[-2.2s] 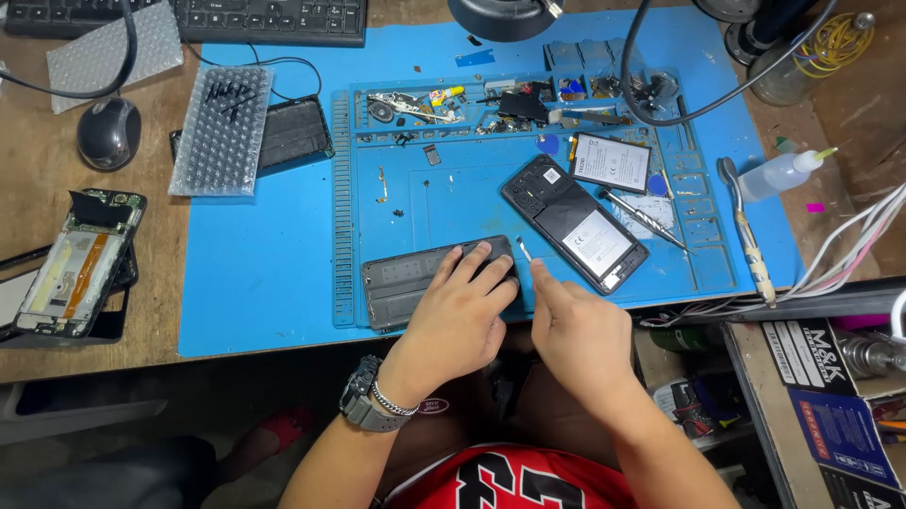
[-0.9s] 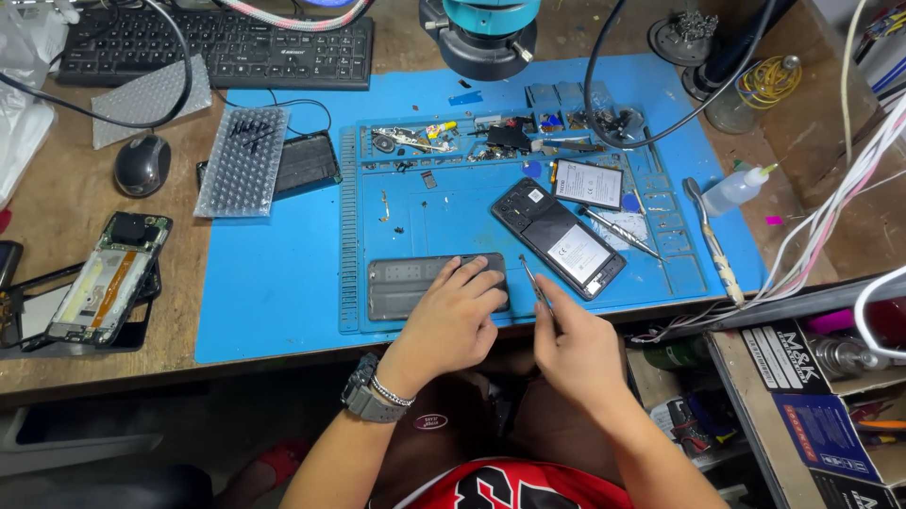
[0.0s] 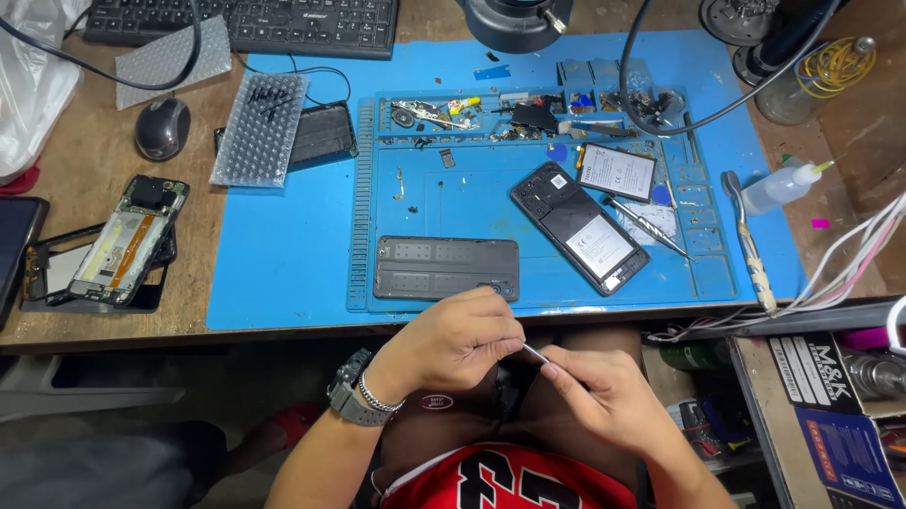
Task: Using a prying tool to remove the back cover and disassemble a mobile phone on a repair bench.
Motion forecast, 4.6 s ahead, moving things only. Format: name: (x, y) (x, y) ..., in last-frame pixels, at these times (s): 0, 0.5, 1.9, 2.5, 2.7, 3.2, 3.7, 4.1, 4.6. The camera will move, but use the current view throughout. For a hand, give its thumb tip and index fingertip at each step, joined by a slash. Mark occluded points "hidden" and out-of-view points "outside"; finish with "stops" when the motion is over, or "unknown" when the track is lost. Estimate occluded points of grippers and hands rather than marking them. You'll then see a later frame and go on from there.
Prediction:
dark grey phone back cover: (446, 269) (446, 269) (448, 269) (454, 289) (452, 287) (451, 286) (448, 281) (452, 254) (452, 252)
thin metal tweezers (prying tool): (541, 358) (559, 354) (566, 345) (545, 296) (542, 292) (536, 295) (545, 301) (542, 306) (533, 300)
left hand: (520, 341)/(515, 349) (406, 218)/(390, 220) (507, 314)/(513, 249) (521, 326)/(523, 281) (524, 327)/(524, 280) (526, 319)/(520, 278) (528, 320)/(525, 287) (497, 322)/(516, 295) (505, 321)/(515, 301)
right hand: (546, 370)/(534, 371) (570, 373)/(560, 374) (573, 366)/(562, 328) (563, 327)/(550, 298) (561, 324)/(547, 296) (546, 333)/(541, 297) (557, 321)/(548, 305) (559, 337)/(551, 308) (542, 344)/(540, 306)

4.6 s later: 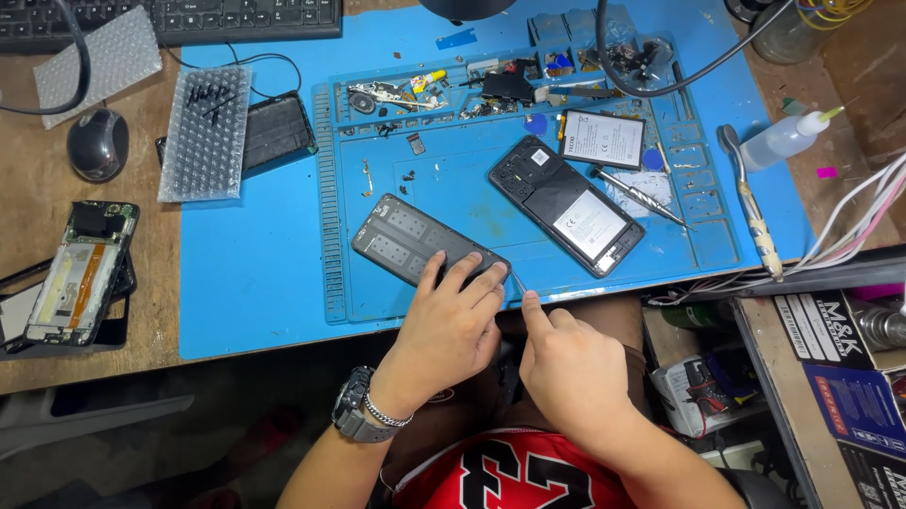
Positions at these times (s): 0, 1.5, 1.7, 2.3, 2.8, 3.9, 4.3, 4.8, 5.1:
dark grey phone back cover: (429, 249) (425, 250) (429, 249) (430, 246) (459, 263) (457, 241) stops
thin metal tweezers (prying tool): (522, 288) (515, 269) (520, 272) (520, 296) (542, 289) (528, 301) (525, 293) (552, 291) (526, 295)
left hand: (493, 318)/(502, 294) (488, 317)/(501, 295) (485, 319)/(499, 305) (479, 320)/(486, 316) (509, 339)/(506, 338) (492, 314)/(512, 290) stops
right hand: (537, 333)/(531, 294) (542, 294)/(525, 291) (542, 297)/(527, 287) (551, 330)/(529, 301) (566, 321)/(551, 293) (550, 352)/(539, 312) (546, 334)/(533, 304) (568, 322)/(564, 303) (547, 338)/(534, 305)

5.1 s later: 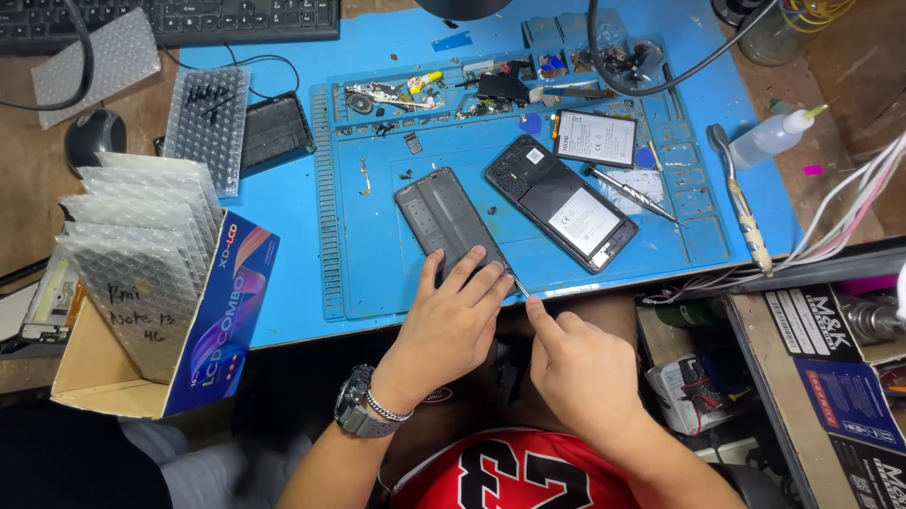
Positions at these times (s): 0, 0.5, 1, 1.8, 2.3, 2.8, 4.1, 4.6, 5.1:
thin metal tweezers (prying tool): (524, 290) (520, 282) (540, 272) (516, 273) (527, 275) (514, 270) (507, 258) (524, 263) (505, 260)
right hand: (545, 332)/(531, 300) (542, 319)/(527, 289) (557, 308)/(547, 282) (537, 309)/(522, 283) (545, 310)/(532, 288) (539, 308)/(524, 285) (529, 295)/(513, 272) (543, 299)/(527, 276) (524, 296)/(512, 272)

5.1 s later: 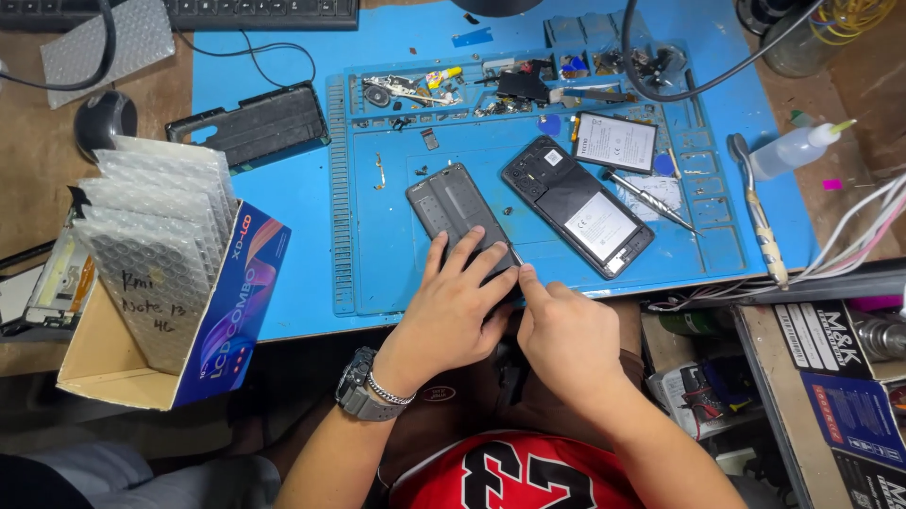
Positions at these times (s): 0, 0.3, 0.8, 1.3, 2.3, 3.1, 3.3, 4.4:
thin metal tweezers (prying tool): (518, 262) (518, 247) (522, 268) (514, 251) (511, 246) (520, 258) (515, 249) (510, 240)
left hand: (504, 312)/(516, 275) (503, 313)/(516, 268) (505, 314)/(511, 267) (508, 312)/(510, 265) (505, 312)/(505, 251) (508, 316)/(501, 246) stops
right hand: (536, 299)/(525, 274) (537, 286)/(525, 263) (541, 310)/(529, 284) (532, 295)/(519, 266) (527, 290)/(518, 261) (535, 301)/(525, 273) (532, 289)/(520, 264) (529, 282)/(517, 254)

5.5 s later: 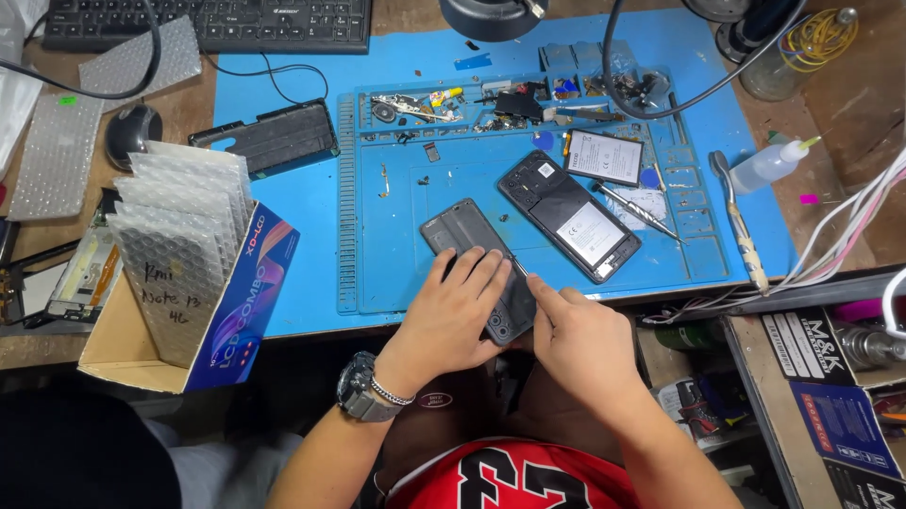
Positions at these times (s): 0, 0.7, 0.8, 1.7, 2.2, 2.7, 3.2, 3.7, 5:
thin metal tweezers (prying tool): (522, 270) (514, 259) (512, 256) (515, 261) (526, 251) (513, 256) (515, 259) (509, 249) (512, 256)
left hand: (512, 340)/(509, 269) (476, 321)/(503, 261) (477, 320)/(504, 261) (479, 327)/(504, 259) (481, 327)/(506, 263) (480, 328)/(505, 259) (482, 328)/(505, 258) (477, 324)/(498, 249) (476, 327)/(498, 249)
right hand: (541, 306)/(531, 285) (537, 300)/(522, 276) (534, 292)/(519, 271) (533, 303)/(521, 278) (548, 291)/(528, 263) (527, 302)/(518, 273) (535, 297)/(521, 276) (525, 283)/(513, 262) (533, 288)/(520, 270)

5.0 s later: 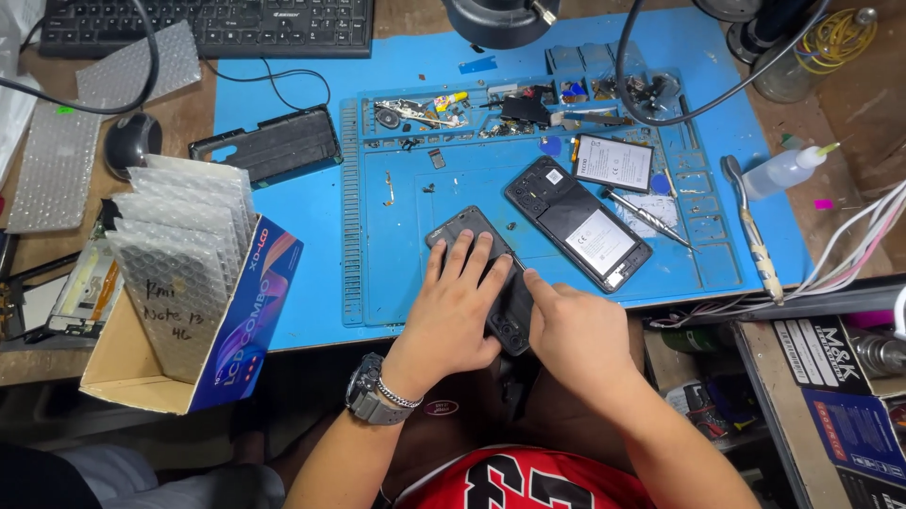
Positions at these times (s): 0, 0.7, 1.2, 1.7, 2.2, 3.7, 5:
thin metal tweezers (prying tool): (521, 266) (522, 235) (517, 254) (522, 233) (517, 255) (510, 225) (516, 243)
right hand: (543, 299)/(529, 279) (542, 268)/(525, 251) (540, 285)/(524, 273) (540, 269)/(526, 247) (539, 286)/(524, 272) (529, 260)/(515, 239) (539, 278)/(523, 257)

